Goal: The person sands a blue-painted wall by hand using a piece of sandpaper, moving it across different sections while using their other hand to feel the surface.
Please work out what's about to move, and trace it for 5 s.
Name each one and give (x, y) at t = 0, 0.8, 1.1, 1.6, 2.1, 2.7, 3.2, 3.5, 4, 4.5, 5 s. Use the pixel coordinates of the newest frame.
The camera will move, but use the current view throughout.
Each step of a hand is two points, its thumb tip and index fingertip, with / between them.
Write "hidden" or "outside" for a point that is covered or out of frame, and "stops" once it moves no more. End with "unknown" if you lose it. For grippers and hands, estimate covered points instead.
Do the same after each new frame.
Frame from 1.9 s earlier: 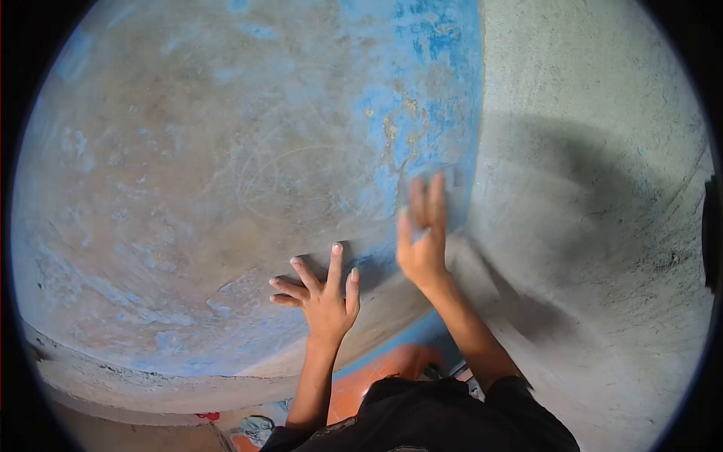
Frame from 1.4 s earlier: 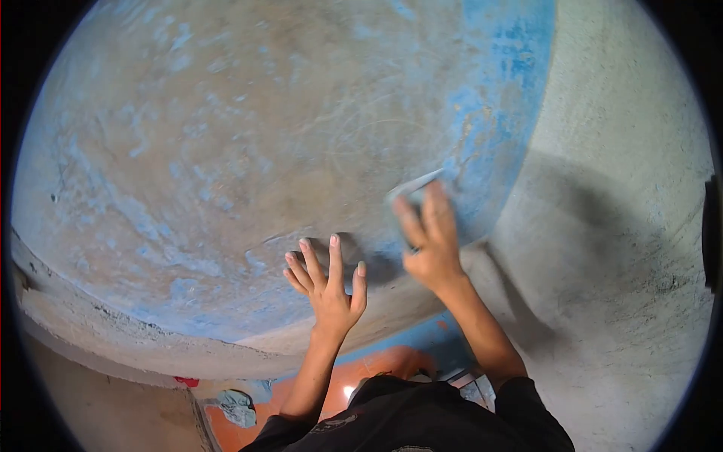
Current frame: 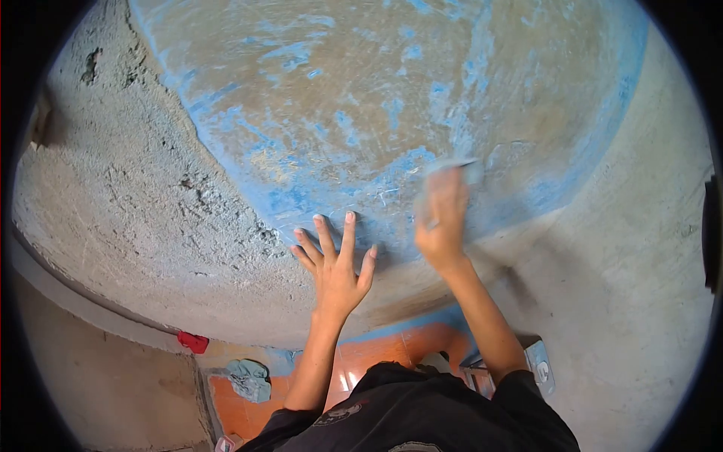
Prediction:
folded light blue sandpaper: (447, 190) (485, 185) (470, 208) (471, 228) (464, 227) (508, 216) (556, 193) (574, 184) (597, 151) (567, 142) (454, 162)
left hand: (371, 253)/(348, 218) (379, 249)/(352, 215) (379, 246)/(352, 214) (379, 245)/(353, 214) (385, 247)/(357, 214) (450, 234)/(428, 196) (524, 202)/(518, 167) (557, 192)/(551, 162) (560, 192)/(545, 158) (527, 193)/(497, 160) (426, 217)/(390, 179)
right hand: (421, 204)/(432, 168) (443, 198)/(469, 172) (425, 217)/(450, 193) (439, 235)/(457, 213) (442, 233)/(458, 210) (478, 219)/(495, 200) (532, 200)/(546, 181) (548, 193)/(563, 172) (570, 162)/(587, 135) (546, 164)/(561, 129) (436, 198)/(430, 154)

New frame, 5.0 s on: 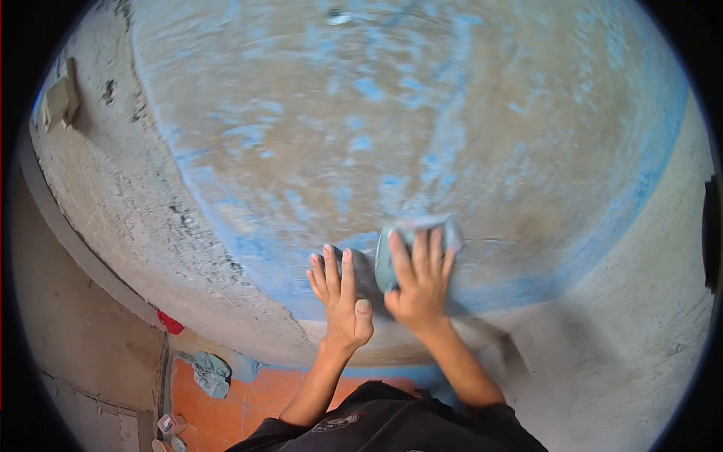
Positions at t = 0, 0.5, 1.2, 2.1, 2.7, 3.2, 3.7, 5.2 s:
folded light blue sandpaper: (415, 249) (355, 252) (331, 299) (290, 274) (291, 284) (330, 308) (366, 308) (427, 314)
left hand: (365, 297)/(345, 252) (293, 303)/(280, 263) (282, 315)/(277, 277) (235, 316)/(247, 280) (232, 319)/(244, 280) (258, 319)/(265, 283) (312, 309)/(289, 278) (369, 306)/(367, 274)
right hand: (389, 279)/(389, 238) (317, 268)/(343, 230) (305, 309)/(324, 280) (275, 302)/(273, 263) (276, 311)/(279, 274) (308, 323)/(323, 296) (342, 312)/(366, 291) (406, 309)/(430, 301)

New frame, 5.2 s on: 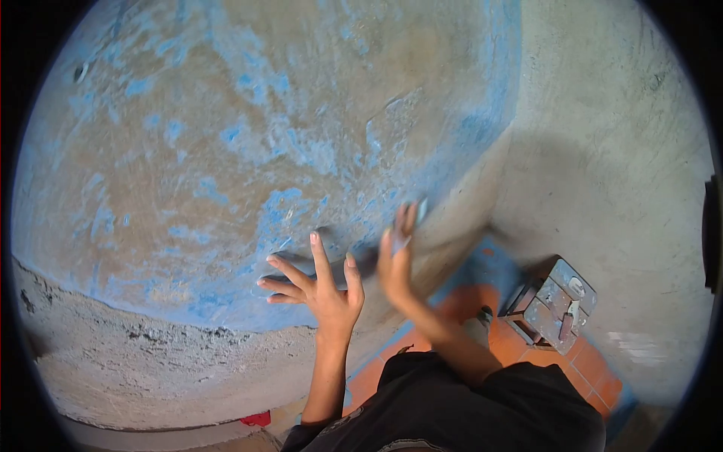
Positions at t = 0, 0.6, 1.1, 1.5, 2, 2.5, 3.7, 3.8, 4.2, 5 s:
folded light blue sandpaper: (408, 223) (421, 208) (479, 133) (507, 81) (474, 68) (454, 33) (182, 153) (187, 226) (169, 269) (248, 66)
left hand: (348, 261)/(317, 236) (386, 228)/(361, 201) (431, 167)/(406, 137) (456, 139)/(436, 110) (458, 133)/(431, 104) (409, 164)/(363, 141) (294, 306)/(245, 286) (299, 303)/(250, 283) unknown
right hand: (386, 235)/(399, 209) (403, 228)/(410, 202) (462, 144)/(472, 123) (478, 99)/(489, 71) (469, 94)/(461, 56) (443, 81)/(435, 32) (219, 239)/(165, 180) (229, 280)/(172, 241) (209, 308)/(153, 270) (246, 164)/(219, 70)

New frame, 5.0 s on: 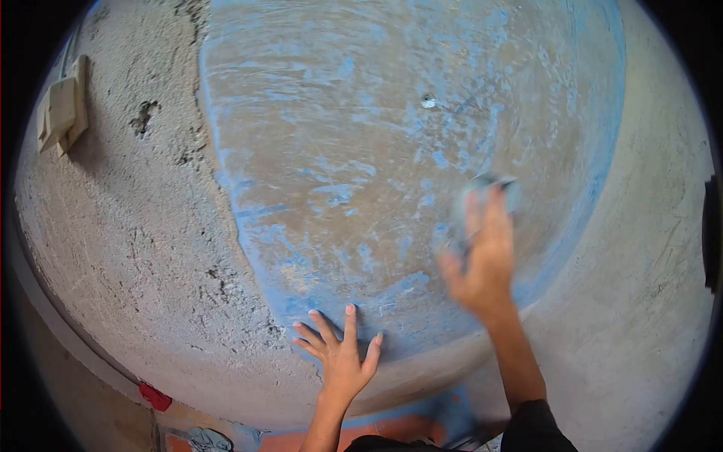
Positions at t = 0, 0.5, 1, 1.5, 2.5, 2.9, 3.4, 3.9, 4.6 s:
folded light blue sandpaper: (486, 209) (477, 262) (553, 230) (561, 241) (546, 262) (546, 246) (489, 254) (469, 226) (383, 274)
left hand: (376, 341)/(348, 307) (416, 325)/(386, 295) (479, 305)/(460, 277) (514, 296)/(503, 265) (505, 296)/(498, 267) (498, 299)/(485, 273) (426, 312)/(410, 288) (357, 337)/(343, 312) (365, 342)/(350, 314)
right hand: (441, 250)/(471, 195) (444, 292)/(473, 250) (535, 238)/(552, 216) (544, 250)/(561, 230) (529, 272)/(547, 248) (527, 259)/(544, 234) (468, 278)/(474, 245) (425, 269)/(433, 225) (377, 301)/(357, 267)

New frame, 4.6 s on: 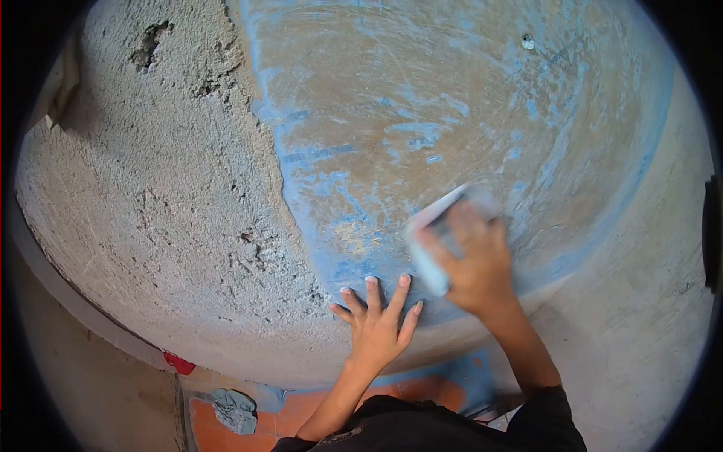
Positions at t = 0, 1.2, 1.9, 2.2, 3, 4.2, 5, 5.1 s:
folded light blue sandpaper: (450, 235) (510, 278) (469, 307) (488, 302) (552, 277) (596, 221) (568, 190) (578, 166)
right hand: (439, 265)/(423, 227) (472, 291)/(489, 270) (453, 316)/(467, 294) (468, 311)/(483, 291) (535, 281)/(553, 268) (590, 236)/(594, 215) (575, 196)/(575, 163) (574, 191)/(576, 154)

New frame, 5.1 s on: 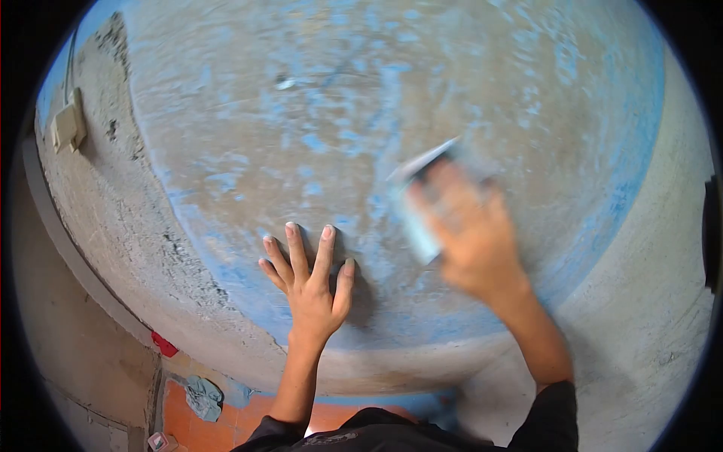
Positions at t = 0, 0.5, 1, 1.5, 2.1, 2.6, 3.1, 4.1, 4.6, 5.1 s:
folded light blue sandpaper: (438, 197) (269, 228) (253, 187) (252, 155) (264, 196) (245, 229) (225, 248) (375, 326) (373, 341) (402, 340)
left hand: (345, 265)/(324, 228) (269, 296)/(257, 263) (276, 299)/(264, 270) (277, 299)/(263, 270) (278, 298)/(270, 275) (279, 303)/(273, 279) (284, 306)/(274, 277) (294, 318)/(267, 282) (327, 342)/(317, 302) (348, 344)/(344, 307)
right hand: (441, 228)/(422, 181) (287, 259)/(242, 217) (255, 228)/(224, 178) (247, 228)/(217, 179) (258, 254)/(230, 206) (249, 264)/(219, 224) (241, 274)/(207, 234) (339, 332)/(349, 310) (352, 340)/(369, 328) (383, 342)/(393, 327)

